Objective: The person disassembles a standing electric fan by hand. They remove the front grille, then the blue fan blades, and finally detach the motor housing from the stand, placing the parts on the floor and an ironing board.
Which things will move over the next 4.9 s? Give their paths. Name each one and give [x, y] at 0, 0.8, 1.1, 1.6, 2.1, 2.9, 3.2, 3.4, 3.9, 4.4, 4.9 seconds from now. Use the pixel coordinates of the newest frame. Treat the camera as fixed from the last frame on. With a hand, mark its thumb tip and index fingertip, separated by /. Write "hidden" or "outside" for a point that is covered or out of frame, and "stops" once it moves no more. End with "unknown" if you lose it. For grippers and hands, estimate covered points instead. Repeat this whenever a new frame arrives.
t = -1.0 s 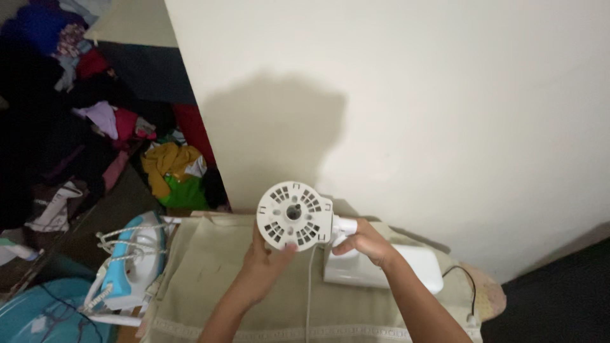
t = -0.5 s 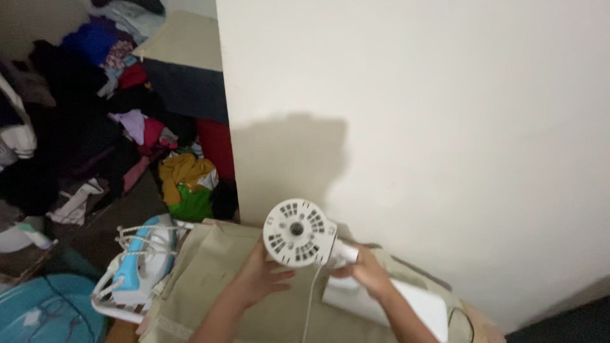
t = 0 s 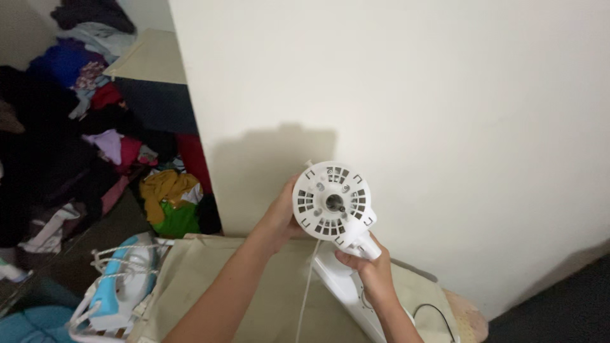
white fan motor housing with control arm: [349, 240] [346, 253] [346, 251] [344, 257] [340, 276] [343, 289] [334, 298] stops
left hand: [295, 175]/[321, 185] [284, 221]/[304, 226] [278, 225]/[295, 235] [256, 228]/[274, 229] [246, 281]/[257, 273] [273, 275]/[270, 264] [291, 288]/[295, 295] [293, 304]/[293, 326] outside outside outside
right hand: [338, 256]/[344, 230] [349, 268]/[340, 253] [345, 267]/[338, 254] [337, 271]/[330, 250] [331, 298]/[317, 276] [348, 335]/[326, 286] [323, 331]/[317, 294] outside/[290, 322] outside outside outside

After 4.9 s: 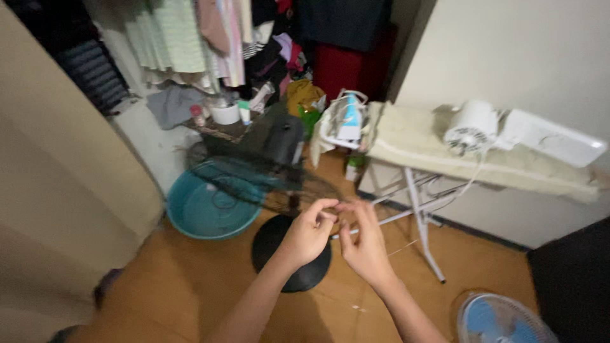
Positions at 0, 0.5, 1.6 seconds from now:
left hand: [329, 218]/[334, 206] [229, 197]/[228, 179] [244, 191]/[263, 163]
right hand: [345, 224]/[343, 205] [299, 204]/[318, 185] [301, 203]/[329, 182]

